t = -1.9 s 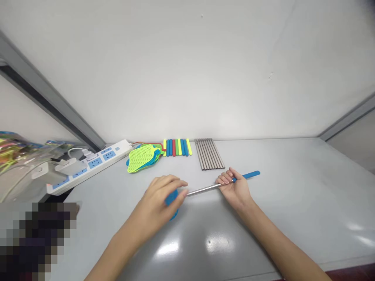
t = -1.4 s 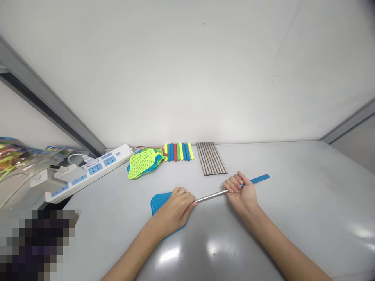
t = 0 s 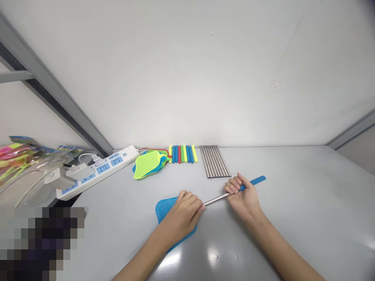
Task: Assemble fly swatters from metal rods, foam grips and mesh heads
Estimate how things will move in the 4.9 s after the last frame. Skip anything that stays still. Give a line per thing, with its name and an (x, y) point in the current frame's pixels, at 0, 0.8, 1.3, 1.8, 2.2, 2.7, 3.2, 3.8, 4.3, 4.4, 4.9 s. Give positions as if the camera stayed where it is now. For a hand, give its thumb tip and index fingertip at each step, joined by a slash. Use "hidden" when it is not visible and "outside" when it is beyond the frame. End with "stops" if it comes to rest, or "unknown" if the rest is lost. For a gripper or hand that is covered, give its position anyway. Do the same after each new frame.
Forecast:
blue fly swatter with metal rod and blue grip: (211, 201) (209, 202) (209, 202) (209, 203) (208, 205) (206, 206) (206, 207) (205, 208) (207, 206) (207, 205) (208, 203)
left hand: (203, 207)/(200, 216) (200, 208)/(198, 216) (200, 208)/(196, 217) (200, 209)/(195, 218) (199, 210)/(194, 221) (196, 211)/(193, 221) (195, 213)/(194, 222) (196, 212)/(196, 221) (200, 210)/(197, 222) (201, 209)/(197, 221) (201, 208)/(200, 214)
right hand: (240, 174)/(244, 185) (245, 173)/(250, 185) (243, 174)/(249, 185) (244, 175)/(249, 185) (243, 176)/(249, 187) (243, 179)/(247, 192) (236, 184)/(240, 197) (234, 185)/(237, 198) (232, 180)/(236, 191) (233, 179)/(236, 190) (235, 175)/(239, 184)

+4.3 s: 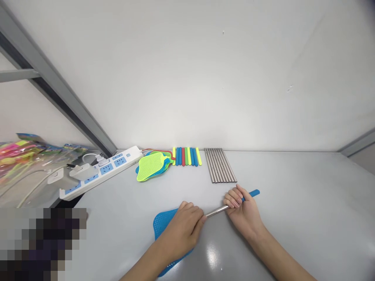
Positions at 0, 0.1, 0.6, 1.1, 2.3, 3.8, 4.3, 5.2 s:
blue fly swatter with metal rod and blue grip: (212, 213) (212, 212) (213, 210) (216, 206) (222, 194) (224, 204) stops
left hand: (205, 218)/(201, 230) (205, 217)/(202, 229) (205, 216)/(205, 221) (201, 212)/(205, 206) (190, 196)/(195, 194) (198, 204)/(200, 205) (198, 204)/(200, 205) (200, 206)/(200, 208)
right hand: (239, 187)/(243, 199) (239, 185)/(243, 197) (242, 181)/(246, 192) (248, 178)/(252, 189) (256, 176)/(261, 183) (257, 184)/(261, 199) stops

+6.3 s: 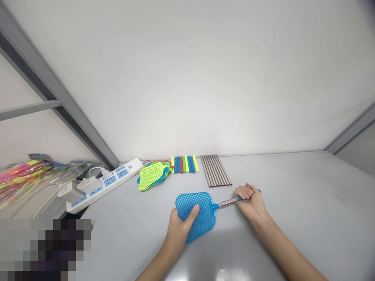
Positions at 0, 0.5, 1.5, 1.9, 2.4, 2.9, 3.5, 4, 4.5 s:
blue fly swatter with metal rod and blue grip: (221, 205) (218, 201) (219, 202) (219, 202) (216, 202) (212, 195) (232, 176) (262, 172) (259, 173)
left hand: (198, 208)/(199, 209) (194, 204)/(196, 205) (195, 203)/(197, 205) (195, 203)/(196, 204) (193, 202)/(195, 204) (187, 197)/(190, 198) (179, 193)/(180, 185) (162, 188)/(162, 185) (161, 186)/(159, 180)
right hand: (246, 184)/(253, 195) (252, 180)/(257, 187) (258, 186)/(258, 192) (259, 188)/(258, 192) (259, 189)/(259, 193) (253, 179)/(249, 180) (252, 173)/(249, 176) (279, 182)/(278, 178) (262, 176)/(259, 172)

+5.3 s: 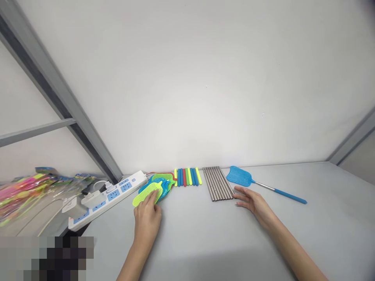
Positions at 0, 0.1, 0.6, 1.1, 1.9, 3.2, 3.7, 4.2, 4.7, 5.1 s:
neon yellow mesh swatter head: (148, 194) (149, 194) (173, 205) (221, 258) (202, 237) (202, 238) (202, 238) (199, 231) (190, 218) (192, 220)
silver metal rod: (227, 182) (227, 182) (227, 182) (227, 182) (230, 189) (263, 219) (253, 209) (234, 200) (232, 199) (231, 196)
left hand: (154, 205)/(159, 190) (156, 203)/(160, 190) (174, 215)/(178, 207) (213, 256)/(221, 241) (219, 264)/(221, 237) (211, 259)/(209, 219) (210, 255)/(209, 216) (203, 244)/(206, 214) (193, 222)/(198, 207) (196, 225)/(200, 209)
right hand: (243, 189)/(238, 187) (245, 188)/(240, 187) (243, 187)/(237, 185) (241, 189)/(234, 182) (237, 193)/(232, 188) (287, 227)/(282, 225) (278, 205)/(273, 207) (252, 186)/(248, 192) (253, 188)/(246, 193) (251, 189)/(244, 192)

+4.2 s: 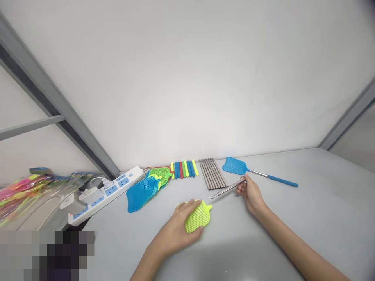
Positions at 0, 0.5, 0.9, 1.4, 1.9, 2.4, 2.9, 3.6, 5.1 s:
neon yellow mesh swatter head: (194, 216) (184, 205) (186, 206) (186, 209) (189, 210) (189, 210) (190, 210) (192, 212) (190, 217)
left hand: (199, 228)/(201, 202) (189, 209)/(194, 196) (191, 212)/(195, 197) (192, 214)/(196, 198) (197, 219)/(201, 203) (195, 217)/(199, 201) (196, 218)/(199, 202) (200, 220)/(205, 205) (192, 201)/(194, 200)
right hand: (245, 173)/(242, 179) (246, 176)/(240, 180) (245, 176)/(238, 180) (244, 176)/(237, 180) (243, 177)/(238, 181) (240, 178)/(236, 185) (239, 178)/(238, 188) (239, 178)/(234, 183) (236, 181)/(233, 186)

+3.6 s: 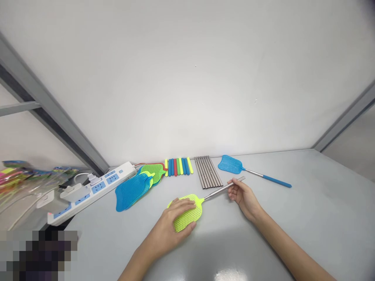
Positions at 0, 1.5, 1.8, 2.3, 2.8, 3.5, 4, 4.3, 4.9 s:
neon yellow mesh swatter head: (185, 214) (183, 219) (184, 221) (185, 218) (183, 219) (184, 219) (192, 226) (195, 236) (194, 234)
silver metal rod: (224, 188) (226, 190) (227, 190) (227, 188) (225, 188) (225, 188) (236, 197) (234, 201) (234, 203)
left hand: (193, 223)/(198, 207) (185, 203)/(188, 201) (186, 203)/(187, 200) (184, 205)/(188, 202) (184, 206)/(185, 202) (185, 205)/(186, 199) (190, 209)/(196, 204) (195, 217)/(195, 215) (194, 217)/(195, 211)
right hand: (235, 179)/(230, 184) (232, 182)/(229, 187) (233, 182)/(229, 187) (235, 181)/(230, 180) (231, 183)/(227, 185) (230, 183)/(227, 184) (247, 175)/(254, 185) (244, 179)/(251, 190) (244, 181)/(251, 192)

